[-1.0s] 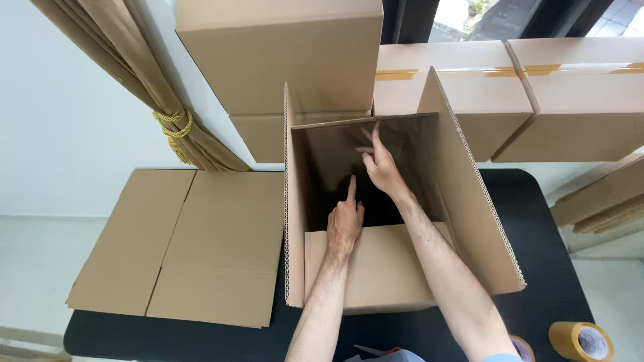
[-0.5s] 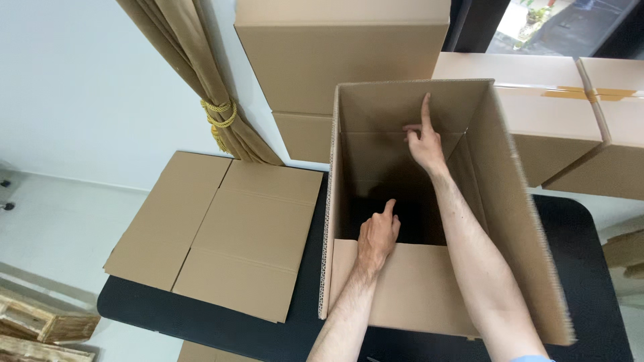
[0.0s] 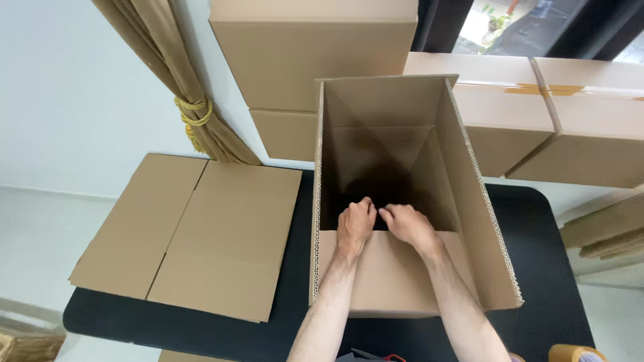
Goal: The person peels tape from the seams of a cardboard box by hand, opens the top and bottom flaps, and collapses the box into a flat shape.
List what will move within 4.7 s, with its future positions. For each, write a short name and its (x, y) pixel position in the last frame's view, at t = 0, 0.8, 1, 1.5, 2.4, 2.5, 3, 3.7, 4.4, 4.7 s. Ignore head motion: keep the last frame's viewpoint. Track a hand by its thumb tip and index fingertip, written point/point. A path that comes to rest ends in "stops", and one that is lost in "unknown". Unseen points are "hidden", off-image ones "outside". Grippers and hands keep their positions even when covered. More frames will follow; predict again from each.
brown cardboard box with printed size label: (394, 196) (396, 206) (397, 209) (396, 216) (395, 229) (394, 236) (403, 270) (431, 287) (463, 282) (440, 284)
left hand: (372, 206)/(371, 207) (406, 219)/(391, 234) (412, 234)/(395, 246) (435, 309)/(413, 310) (314, 315)/(312, 257) (316, 334)/(316, 270) outside (383, 318)/(381, 296) (326, 301)/(327, 313) (297, 299)/(286, 316)
right hand: (382, 214)/(383, 216) (409, 223)/(411, 237) (425, 234)/(420, 244) (449, 316)/(439, 296) (474, 301)/(527, 279) (471, 298)/(518, 272) (434, 304)/(436, 248) (474, 302)/(463, 291) outside/(578, 332) outside/(587, 360)

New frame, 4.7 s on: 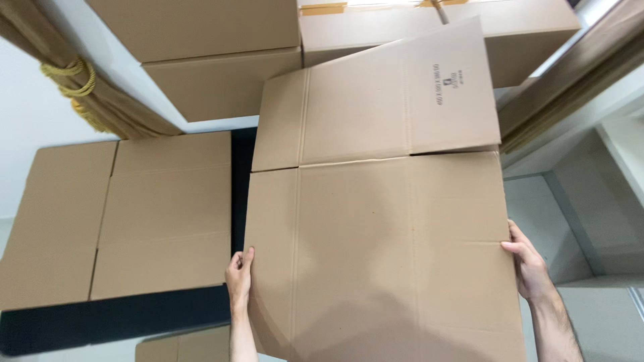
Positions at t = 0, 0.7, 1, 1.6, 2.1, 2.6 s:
brown cardboard box with printed size label: (374, 196) (313, 186) (248, 226) (154, 283) (135, 277) (174, 280)
left hand: (251, 251)/(243, 269) (187, 313)/(194, 334) outside outside outside outside
right hand: (505, 246)/(490, 220) (442, 207)/(439, 201) (375, 201)/(370, 196) (257, 193)/(253, 192) (182, 195)/(183, 182) (218, 209)/(204, 202)

